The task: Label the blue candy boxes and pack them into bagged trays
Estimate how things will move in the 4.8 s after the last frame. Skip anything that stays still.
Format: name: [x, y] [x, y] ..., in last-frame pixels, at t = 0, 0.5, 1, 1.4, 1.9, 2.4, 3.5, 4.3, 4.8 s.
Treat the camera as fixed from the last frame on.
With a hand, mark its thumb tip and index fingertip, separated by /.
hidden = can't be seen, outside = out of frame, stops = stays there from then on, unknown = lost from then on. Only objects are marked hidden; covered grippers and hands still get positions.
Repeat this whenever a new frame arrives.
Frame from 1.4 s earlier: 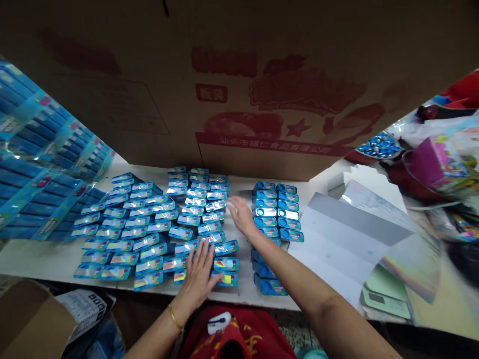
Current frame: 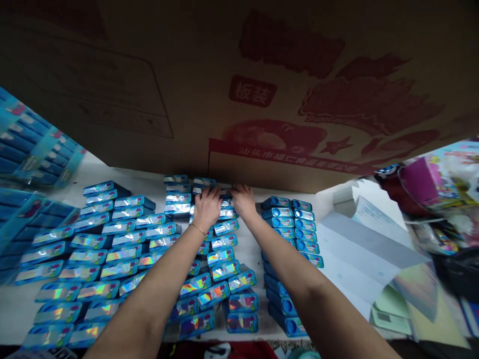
right hand: [231, 194]/[227, 191] [229, 190]/[226, 193] [226, 193]/[224, 193] [225, 191]/[226, 195] [228, 194]/[224, 191] [225, 193]/[221, 192] [229, 195]/[229, 189] [229, 201]/[229, 193] [231, 203]/[232, 193]

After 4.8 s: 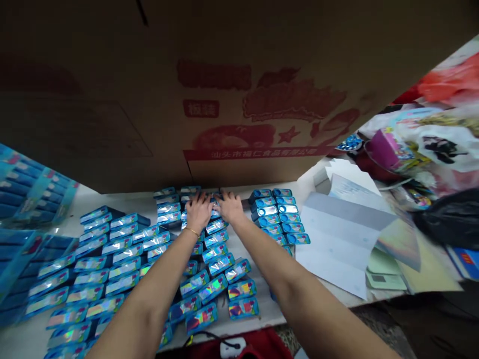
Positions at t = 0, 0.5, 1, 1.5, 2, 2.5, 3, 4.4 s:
white-backed holographic label sheet: [341, 237] [354, 248] [360, 251] [429, 292] [403, 291] [373, 271] [336, 270] [336, 270]
holographic label strip: hidden hidden hidden hidden hidden [422, 237] [309, 203] [272, 189]
left hand: [211, 202]/[212, 194] [209, 247]/[205, 233] [326, 328]/[311, 308] [464, 268]/[415, 240] [444, 263]/[428, 265] [374, 240]/[368, 237] [309, 206]/[295, 202] [263, 191]/[260, 188]
right hand: [215, 203]/[216, 194] [356, 231]/[358, 216] [387, 220]/[378, 219] outside [446, 255]/[428, 241] [440, 243]/[421, 241] [308, 195]/[305, 199] [289, 192]/[279, 190]

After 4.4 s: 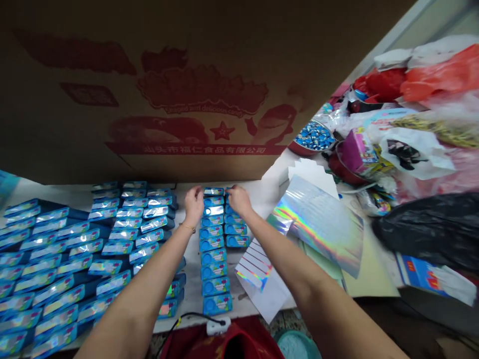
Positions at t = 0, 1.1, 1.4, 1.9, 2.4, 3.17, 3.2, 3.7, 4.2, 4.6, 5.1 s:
white-backed holographic label sheet: [262, 277] [268, 268] [263, 256] [266, 271] [273, 278] [266, 266] [268, 267] [277, 282] [263, 276] [261, 280] [261, 280]
holographic label strip: hidden hidden hidden hidden hidden hidden hidden [292, 242] [334, 253] [254, 228] [205, 204]
left hand: [204, 193]/[204, 189] [265, 226]/[265, 228] [262, 227]/[263, 230] [266, 229]/[266, 229] [278, 233]/[277, 231] [265, 246]/[269, 230] [266, 248]/[271, 232] [292, 258]/[288, 243] [303, 285]/[297, 257] [249, 229]/[244, 219] [200, 205]/[193, 199]
right hand: [232, 194]/[225, 191] [275, 225]/[265, 222] [280, 218]/[274, 215] [273, 225]/[264, 222] [279, 226]/[270, 221] [288, 227]/[283, 229] [287, 227]/[283, 229] [306, 237]/[304, 240] [324, 237]/[327, 243] [264, 230]/[268, 232] [213, 202]/[217, 207]

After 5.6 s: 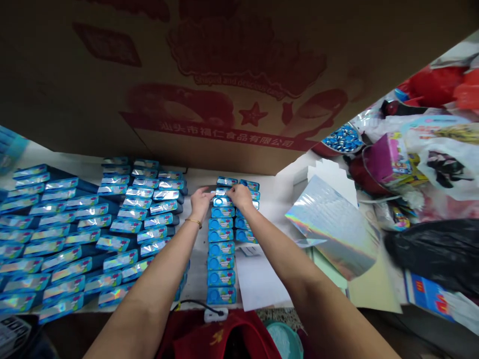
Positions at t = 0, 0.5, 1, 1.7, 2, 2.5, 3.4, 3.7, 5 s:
white-backed holographic label sheet: [260, 276] [260, 276] [260, 276] [260, 276] [260, 276] [268, 258] [288, 279] [281, 274] [270, 265]
left hand: [215, 193]/[209, 186] [211, 188]/[209, 183] [215, 181]/[214, 180] [220, 180]/[222, 182] [221, 190]/[220, 186] [276, 253]/[272, 238] [333, 267]/[314, 263] [320, 260]/[301, 260] [202, 197]/[206, 199]
right hand: [229, 191]/[231, 192] [238, 194]/[232, 189] [237, 192]/[230, 188] [232, 191]/[225, 180] [239, 191]/[231, 185] [323, 271]/[304, 259] [340, 299]/[323, 281] [315, 251]/[305, 243] [226, 202]/[226, 204]

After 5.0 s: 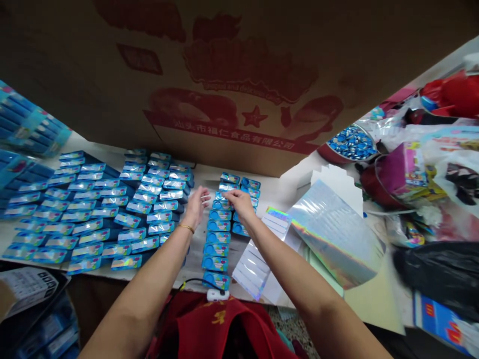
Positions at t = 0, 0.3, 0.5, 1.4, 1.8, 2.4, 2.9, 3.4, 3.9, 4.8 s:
white-backed holographic label sheet: [262, 257] [262, 257] [262, 257] [262, 257] [269, 260] [273, 266] stops
holographic label strip: hidden hidden hidden hidden hidden [307, 231] [251, 221] [216, 208] [216, 204] [224, 206]
left hand: [204, 188]/[208, 190] [215, 192]/[213, 193] [213, 192]/[211, 194] [215, 194]/[214, 193] [281, 231]/[280, 224] [286, 228]/[287, 226] [245, 222]/[242, 214] [210, 206]/[208, 201] [211, 201]/[208, 196] [215, 227]/[214, 215]
right hand: [225, 194]/[225, 196] [228, 194]/[228, 197] [228, 193]/[227, 197] [256, 197]/[254, 188] [292, 222]/[286, 216] [313, 238]/[306, 237] [259, 218]/[259, 220] [225, 206]/[224, 209] [226, 202]/[224, 205] [273, 229]/[285, 218]

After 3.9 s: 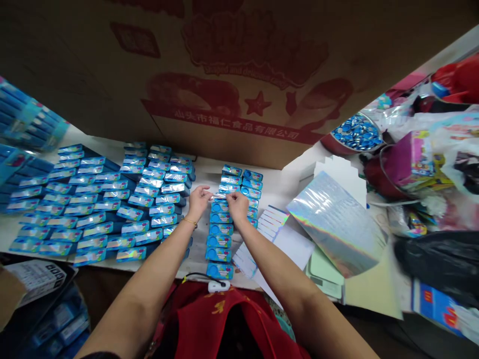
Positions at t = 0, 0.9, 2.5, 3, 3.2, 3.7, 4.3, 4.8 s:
shiny rainbow holographic sheet: [337, 222] [337, 222] [337, 222] [340, 222] [344, 233] [360, 244] [408, 309] [421, 319]
left hand: [213, 193]/[210, 188] [218, 219]/[216, 207] [255, 243]/[249, 220] [308, 216]/[301, 216] [310, 210]/[306, 209] [359, 228]/[343, 224] outside/[472, 264] outside
right hand: [228, 195]/[227, 197] [276, 220]/[289, 209] [349, 341]/[348, 333] [385, 259]/[380, 257] [385, 282]/[376, 277] [400, 266]/[393, 253] outside outside/[472, 321]

